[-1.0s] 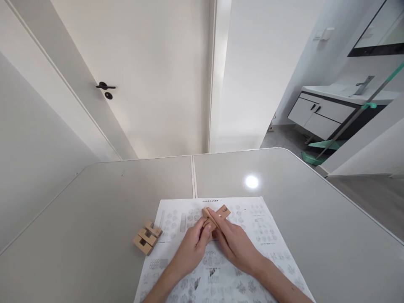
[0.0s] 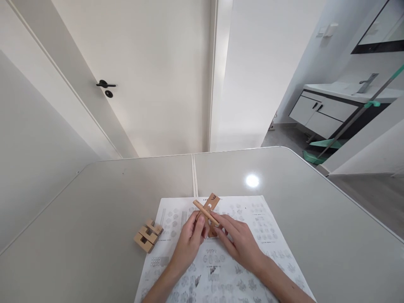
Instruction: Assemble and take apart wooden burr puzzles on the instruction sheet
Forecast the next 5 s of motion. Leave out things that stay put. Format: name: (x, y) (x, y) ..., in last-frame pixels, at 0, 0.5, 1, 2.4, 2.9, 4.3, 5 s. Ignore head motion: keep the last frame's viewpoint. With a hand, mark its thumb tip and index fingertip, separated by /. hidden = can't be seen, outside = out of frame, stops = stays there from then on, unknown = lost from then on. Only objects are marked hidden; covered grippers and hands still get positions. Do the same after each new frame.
flat notched wooden piece marked 3: (209, 207) (190, 198) (192, 199) (211, 215) (217, 217) (262, 213) (262, 213)
flat notched wooden piece marked 2: (206, 213) (189, 203) (191, 206) (206, 223) (212, 223) (266, 220) (266, 220)
flat slotted wooden piece marked 1: (211, 227) (210, 221) (212, 222) (217, 225) (220, 228) (265, 223) (265, 223)
thick notched wooden block: (143, 243) (143, 243) (143, 243) (143, 243) (143, 243) (146, 266) (210, 302)
thick notched wooden block: (154, 227) (154, 227) (154, 227) (154, 227) (154, 227) (157, 250) (228, 296)
thick notched wooden block: (149, 235) (149, 235) (149, 235) (149, 235) (149, 235) (151, 258) (219, 295)
left hand: (204, 216)/(207, 226) (189, 207)/(192, 220) (194, 210)/(198, 216) (211, 228)/(216, 241) (218, 233)/(220, 248) (165, 250)/(153, 236) outside/(220, 264)
right hand: (219, 229)/(209, 214) (214, 232)/(210, 218) (214, 235)/(215, 227) (217, 236)/(213, 205) (219, 233)/(215, 209) (280, 228)/(281, 211) outside/(239, 291)

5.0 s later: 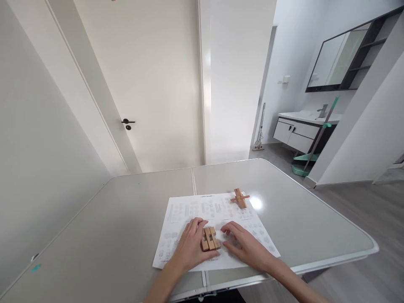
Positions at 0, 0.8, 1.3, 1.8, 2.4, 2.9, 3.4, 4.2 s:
thick notched wooden block: (204, 241) (200, 240) (202, 236) (208, 243) (209, 248) (209, 253) (207, 254) (191, 246)
thick notched wooden block: (215, 238) (219, 236) (213, 231) (209, 239) (209, 241) (209, 245) (207, 246) (190, 240)
left hand: (218, 258)/(211, 225) (205, 254)/(203, 229) (211, 248)/(205, 223) (218, 257)/(211, 228) (218, 266)/(212, 233) (219, 274)/(212, 236) (218, 274)/(211, 238) (197, 251)/(190, 231)
right hand: (226, 244)/(222, 236) (217, 248)/(218, 231) (223, 230)/(215, 236) (216, 243)/(212, 239) (217, 246)/(212, 242) (218, 250)/(212, 246) (215, 249)/(210, 247) (211, 246)/(214, 241)

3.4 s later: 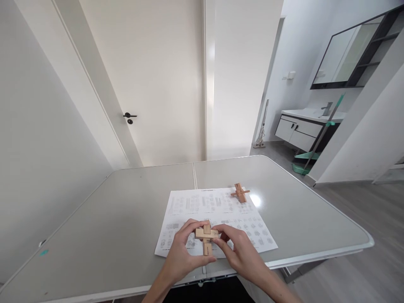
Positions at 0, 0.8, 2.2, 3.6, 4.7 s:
thick notched wooden block: (207, 240) (191, 234) (204, 235) (210, 245) (248, 209)
thick notched wooden block: (207, 233) (190, 229) (201, 229) (205, 242) (249, 208)
thick notched wooden block: hidden (209, 228) (211, 230) (213, 243) (248, 205)
left hand: (217, 259)/(211, 226) (197, 240)/(191, 221) (210, 243)/(203, 219) (217, 261)/(215, 229) (175, 239)/(176, 223)
right hand: (215, 237)/(209, 235) (210, 235)/(214, 231) (218, 226)/(211, 236) (216, 235)/(215, 252) (248, 220)/(253, 233)

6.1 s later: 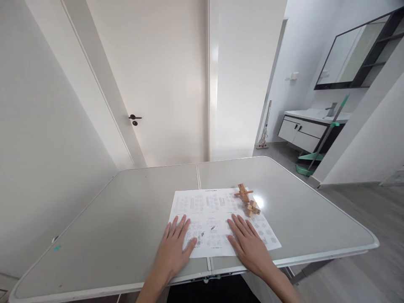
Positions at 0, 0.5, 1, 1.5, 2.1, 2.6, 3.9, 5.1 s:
flat notched wooden piece marked 3: (242, 190) (242, 190) (242, 190) (242, 190) (241, 192) (202, 186) (198, 195) (196, 193)
flat notched wooden piece marked 2: (244, 194) (244, 194) (244, 194) (244, 194) (240, 194) (199, 188) (191, 198) (195, 196)
flat slotted wooden piece marked 1: (244, 196) (244, 196) (244, 196) (244, 196) (243, 196) (202, 190) (196, 199) (196, 199)
left hand: (193, 240)/(191, 220) (189, 242)/(188, 221) (188, 242)/(188, 221) (189, 239)/(187, 221) (189, 205)/(185, 206) (196, 198)/(194, 189) (200, 210)/(196, 190) (198, 202)/(194, 188)
right hand: (229, 238)/(228, 220) (230, 238)/(228, 220) (230, 238)/(228, 219) (229, 238)/(228, 220) (245, 187)/(248, 195) (206, 180)/(206, 187) (202, 190)/(202, 196) (204, 196)/(202, 195)

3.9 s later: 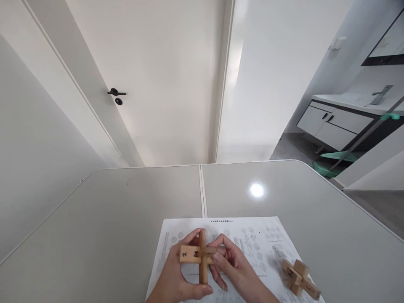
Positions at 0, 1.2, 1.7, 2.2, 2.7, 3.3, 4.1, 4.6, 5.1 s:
flat notched wooden piece marked 3: (207, 252) (203, 241) (211, 235) (215, 234) (214, 235) (212, 238) (211, 238) (211, 238) (214, 235)
flat notched wooden piece marked 2: (194, 254) (201, 246) (207, 238) stops
flat slotted wooden piece marked 1: (203, 258) (202, 254) (209, 249) stops
left hand: (211, 293)/(201, 230) (207, 273)/(199, 226) (194, 250)/(197, 226) (176, 232)/(172, 244) (176, 233)/(173, 245) (178, 232)/(174, 245) (177, 232)/(174, 244) (177, 232)/(174, 244) (195, 240)/(197, 263)
right hand: (216, 251)/(214, 255) (218, 253)/(213, 247) (225, 246)/(219, 243) stops

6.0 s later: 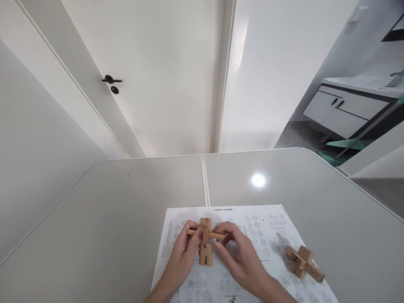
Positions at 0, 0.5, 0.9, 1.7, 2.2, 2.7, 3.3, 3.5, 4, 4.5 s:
flat notched wooden piece marked 3: (206, 236) (220, 237) (211, 237) (211, 236) (212, 236) (212, 236) (212, 236) (212, 236) (213, 237) (211, 243)
flat notched wooden piece marked 2: (203, 234) (205, 234) (195, 216) (210, 243) (210, 239) (217, 223) (223, 249) (222, 245) (223, 243) (221, 247)
flat slotted wooden piece marked 1: (206, 245) (208, 240) (192, 227) (207, 241) (178, 226) (197, 226) (196, 229) (197, 233) (203, 237) (202, 243)
left hand: (202, 229)/(203, 239) (202, 231)/(202, 236) (184, 217)/(188, 226) (188, 225)/(213, 239) (179, 221)/(187, 222) (198, 224)/(196, 233) (196, 225)/(194, 227) (191, 224)/(194, 224) (201, 230)/(202, 227) (222, 279)/(214, 221)
right hand: (217, 243)/(215, 235) (220, 247)/(215, 220) (210, 254)/(208, 222) (216, 250)/(214, 254) (218, 245)/(220, 255) (227, 219)/(230, 233) (220, 234)/(223, 241) (223, 229)/(221, 228) (223, 227)/(220, 222) (223, 229)/(215, 229)

